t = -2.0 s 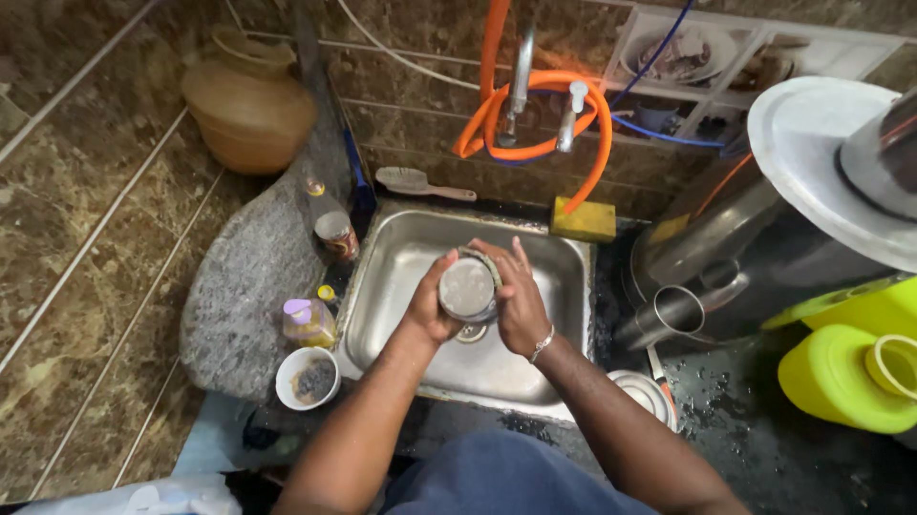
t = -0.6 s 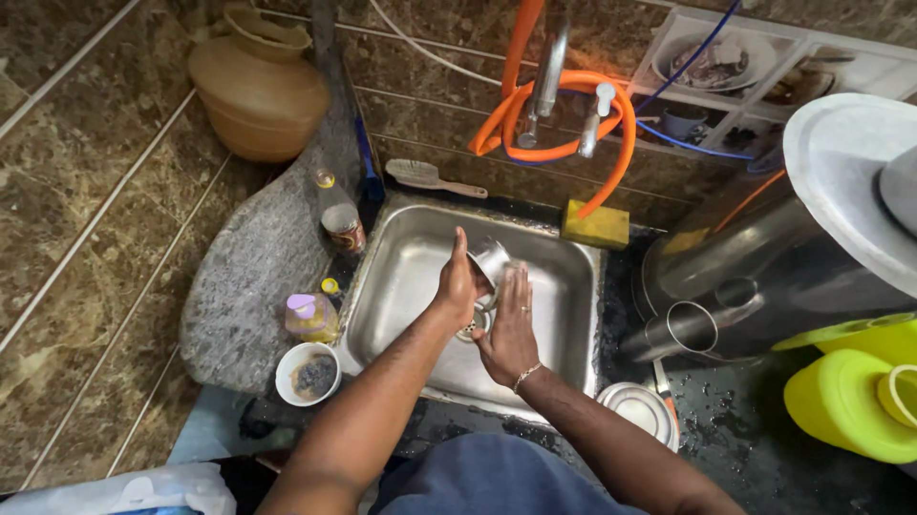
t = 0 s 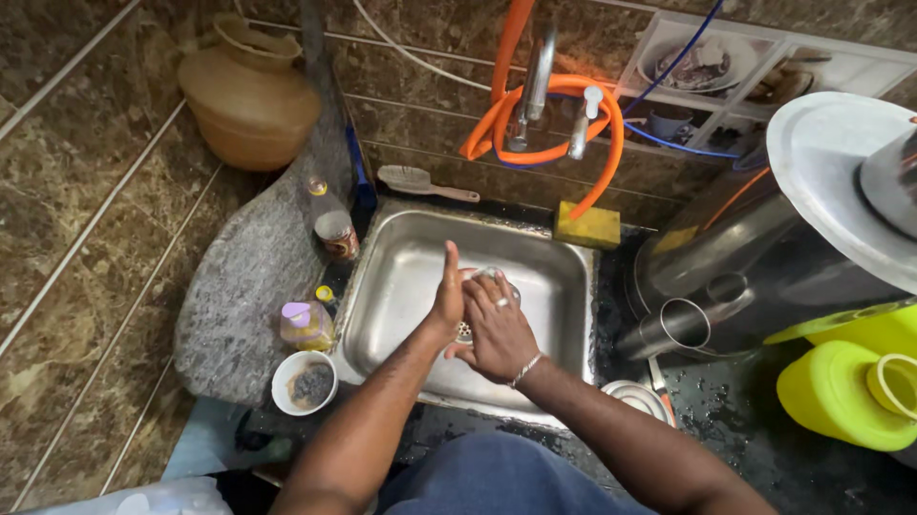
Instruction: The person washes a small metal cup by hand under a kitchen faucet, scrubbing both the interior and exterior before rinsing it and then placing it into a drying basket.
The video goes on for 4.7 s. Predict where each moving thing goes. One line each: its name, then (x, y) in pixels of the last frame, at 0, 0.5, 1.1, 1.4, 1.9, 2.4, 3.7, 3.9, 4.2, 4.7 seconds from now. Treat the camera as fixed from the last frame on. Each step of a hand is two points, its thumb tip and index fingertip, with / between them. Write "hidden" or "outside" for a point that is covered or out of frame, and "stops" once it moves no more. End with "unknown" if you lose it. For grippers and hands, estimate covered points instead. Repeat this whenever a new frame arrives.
small steel cup: (484, 286) (474, 278) (493, 289) (497, 305) (510, 270) (524, 293) (502, 317) (500, 310) (501, 307) (511, 302)
green scouring pad: hidden hidden hidden hidden (517, 315) (538, 321) (540, 317) (558, 309) (555, 322) (530, 335)
left hand: (448, 245)/(494, 277) (450, 251)/(471, 254) (460, 249)/(475, 264) (484, 256)/(509, 283) (530, 288)/(508, 264) (513, 324)/(514, 305) (483, 283)/(505, 307) (481, 281)/(501, 307) (483, 279)/(500, 300) (487, 279)/(513, 295)
right hand: (442, 355)/(464, 289) (499, 300)/(503, 262) (484, 315)/(508, 265) (503, 314)/(504, 290) (526, 303)/(515, 296) (531, 322)/(531, 302) (550, 332)/(533, 315) (577, 312)/(571, 298) (568, 321)/(561, 308) (542, 341)/(532, 319)

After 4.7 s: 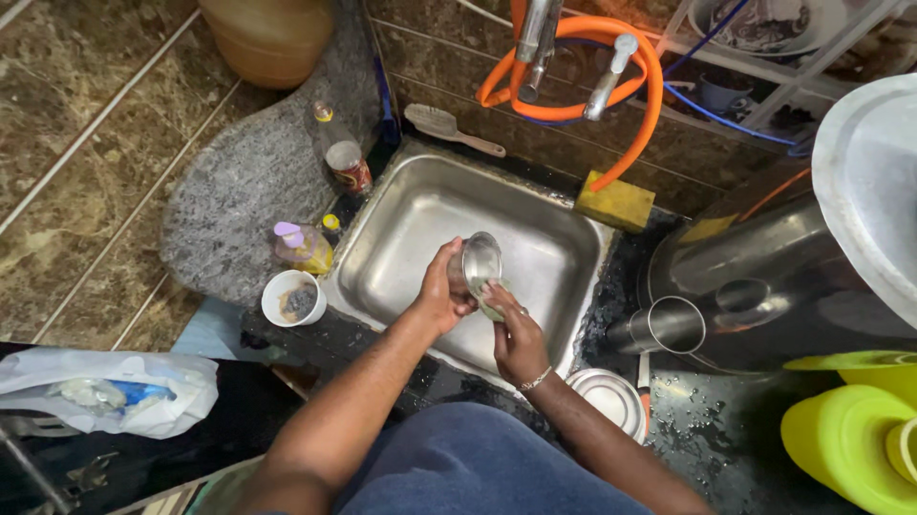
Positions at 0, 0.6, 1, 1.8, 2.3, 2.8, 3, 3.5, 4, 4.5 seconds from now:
small steel cup: (477, 266) (479, 274) (482, 283) (466, 285) (472, 261) (454, 285) (448, 280) (449, 275) (469, 278) (483, 276)
green scouring pad: (490, 302) (556, 273) (486, 295) (472, 308) (476, 292) (442, 306) (450, 282) (440, 289) (506, 261) (520, 251)
left hand: (455, 238)/(483, 259) (460, 245)/(486, 266) (464, 256)/(479, 273) (468, 249)/(469, 286) (480, 265)/(473, 248) (457, 252)/(466, 259) (455, 246)/(461, 262) (440, 240)/(463, 257) (452, 247)/(482, 256) (471, 243)/(492, 259)
right hand: (502, 310)/(494, 286) (567, 271)/(568, 260) (472, 334)/(475, 298) (444, 330)/(455, 294) (452, 291)/(457, 278) (409, 325)/(433, 286) (435, 322)/(431, 283) (438, 317)/(429, 302) (513, 265)/(522, 258) (513, 263)/(526, 259)

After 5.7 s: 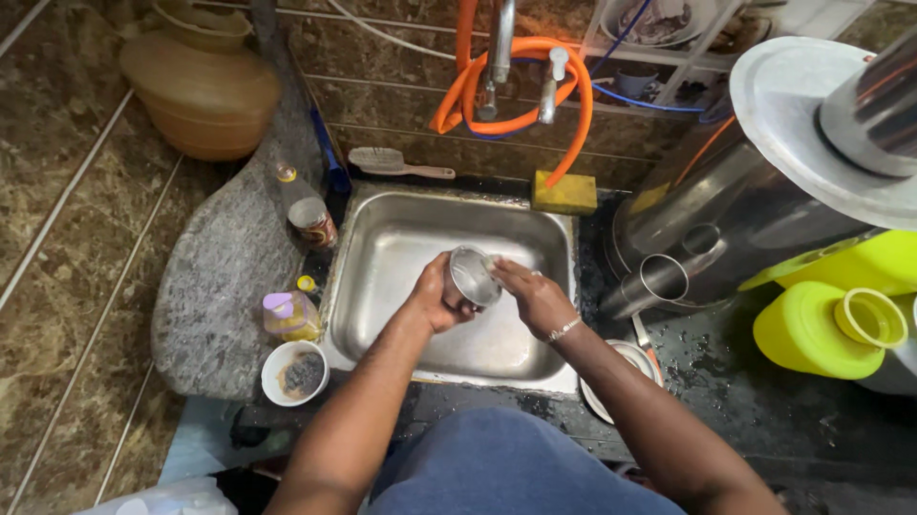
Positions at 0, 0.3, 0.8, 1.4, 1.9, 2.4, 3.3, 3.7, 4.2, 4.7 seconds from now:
small steel cup: (471, 278) (474, 276) (487, 279) (482, 296) (448, 301) (438, 297) (459, 302) (468, 305) (464, 297) (465, 287)
green scouring pad: (491, 266) (542, 269) (491, 304) (486, 300) hidden hidden hidden hidden (473, 307) (470, 293)
left hand: (454, 248)/(478, 263) (469, 243)/(480, 269) (487, 252)/(486, 289) (479, 260)/(484, 271) (453, 269)/(457, 305) (450, 286)/(436, 264) (436, 214)/(453, 229) (438, 262)/(457, 278) (451, 262)/(462, 289) (451, 268)/(462, 268)
right hand: (519, 288)/(493, 270) (542, 280)/(535, 262) (478, 333)/(480, 296) (477, 337)/(462, 304) (448, 346)/(438, 318) (439, 327)/(439, 312) (445, 283)/(443, 254) (457, 301)/(455, 296) (463, 332)/(458, 313) (457, 330)/(448, 310)

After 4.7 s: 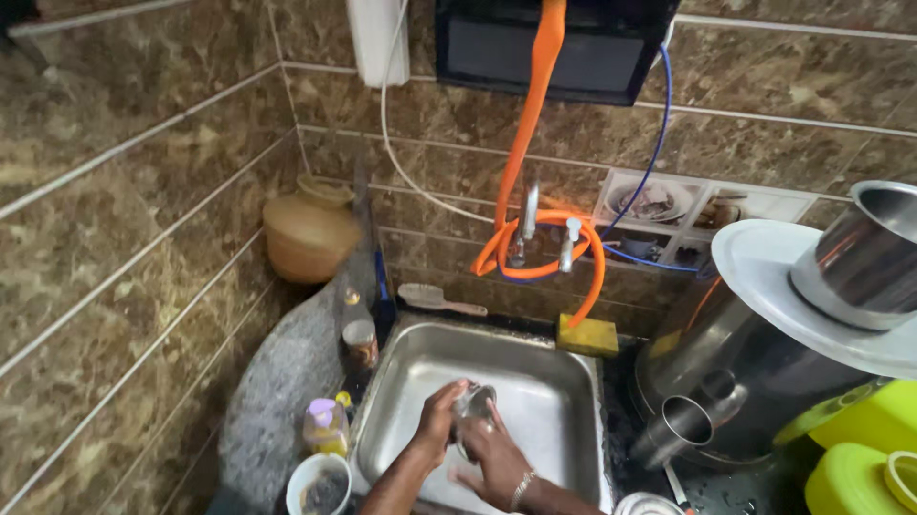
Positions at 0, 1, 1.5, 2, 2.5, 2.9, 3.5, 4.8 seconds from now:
small steel cup: (473, 409) (468, 407) (461, 428) (465, 407) (471, 402) (471, 395) (476, 396) (467, 415)
green scouring pad: (477, 415) (473, 430) (472, 438) (471, 411) (471, 410) (473, 404) (479, 402) (475, 411)
right hand: (463, 452)/(456, 431) (463, 423)/(458, 420) (446, 485)/(455, 443) (446, 427)/(459, 406) (443, 426)/(460, 421) (443, 412)/(458, 401) (445, 405)/(461, 387) (454, 482)/(458, 412)

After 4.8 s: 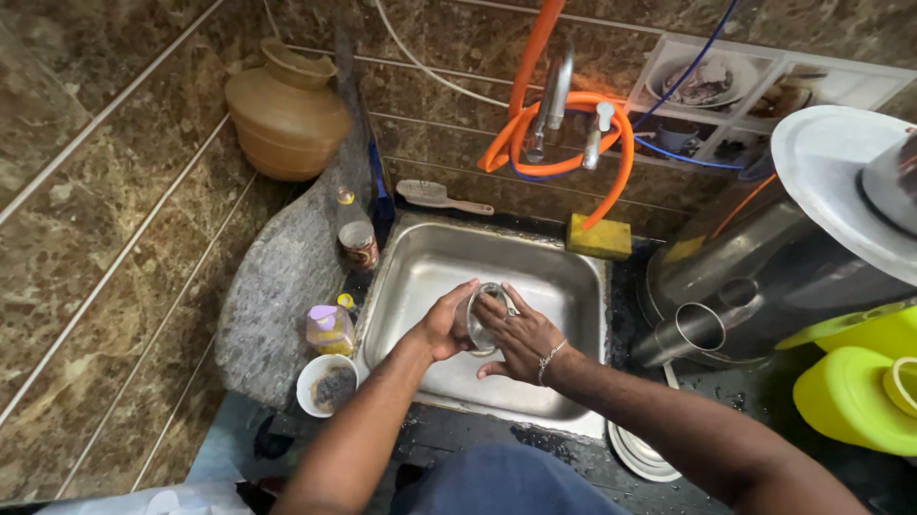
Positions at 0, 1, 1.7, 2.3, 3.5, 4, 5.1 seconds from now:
small steel cup: (484, 316) (485, 323) (412, 265) (411, 285) (549, 279) (563, 288) (464, 253)
green scouring pad: (490, 310) (496, 321) (456, 337) (331, 381) stops
left hand: (473, 284)/(498, 302) (490, 288)/(501, 311) (414, 240)/(418, 241) (417, 280)/(402, 267) (547, 192)/(550, 196) (541, 226)/(546, 225) (463, 242)/(454, 260)
right hand: (474, 382)/(475, 314) (488, 367)/(484, 335) (454, 337)/(448, 323) (442, 315)/(441, 309) (560, 290)/(556, 290) (575, 297)/(573, 296) (501, 224)/(487, 226)

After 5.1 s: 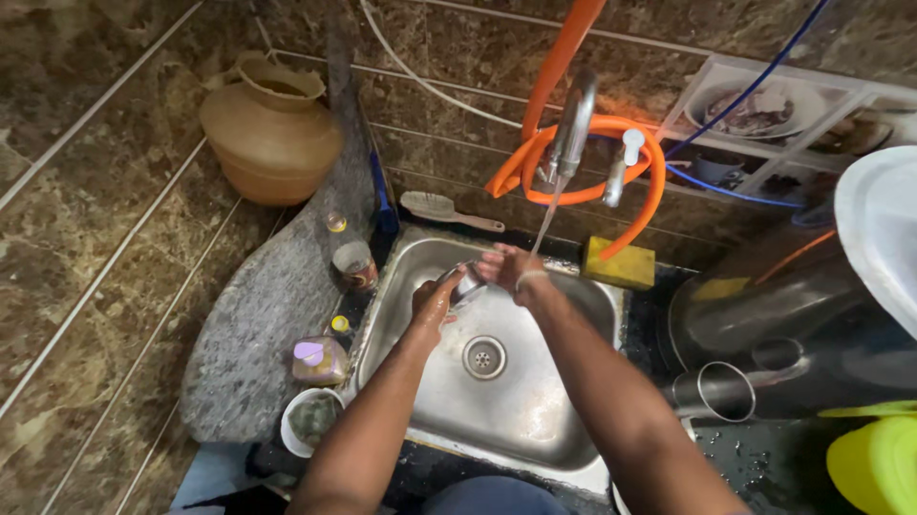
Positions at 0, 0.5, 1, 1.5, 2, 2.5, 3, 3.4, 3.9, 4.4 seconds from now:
small steel cup: (464, 283) (434, 291) (458, 298) (469, 305) (486, 281) (492, 268) (491, 260) (482, 255) (486, 268) hidden
left hand: (462, 272)/(453, 288) (435, 281)/(424, 301) (462, 287)/(453, 304) (469, 290)/(464, 303) (492, 267)/(490, 279) (498, 258)/(492, 271) (529, 297)/(517, 292) (528, 306)/(518, 302) (523, 311)/(511, 309) (527, 271)/(516, 262)
right hand: (508, 248)/(494, 247) (503, 274)/(496, 264) (524, 258)/(519, 265) (510, 250)/(507, 253) (494, 270)/(497, 263) (506, 263)/(511, 258) (512, 256)/(508, 266) (497, 254)/(500, 260) (495, 264)/(501, 269) (489, 281)/(494, 277)

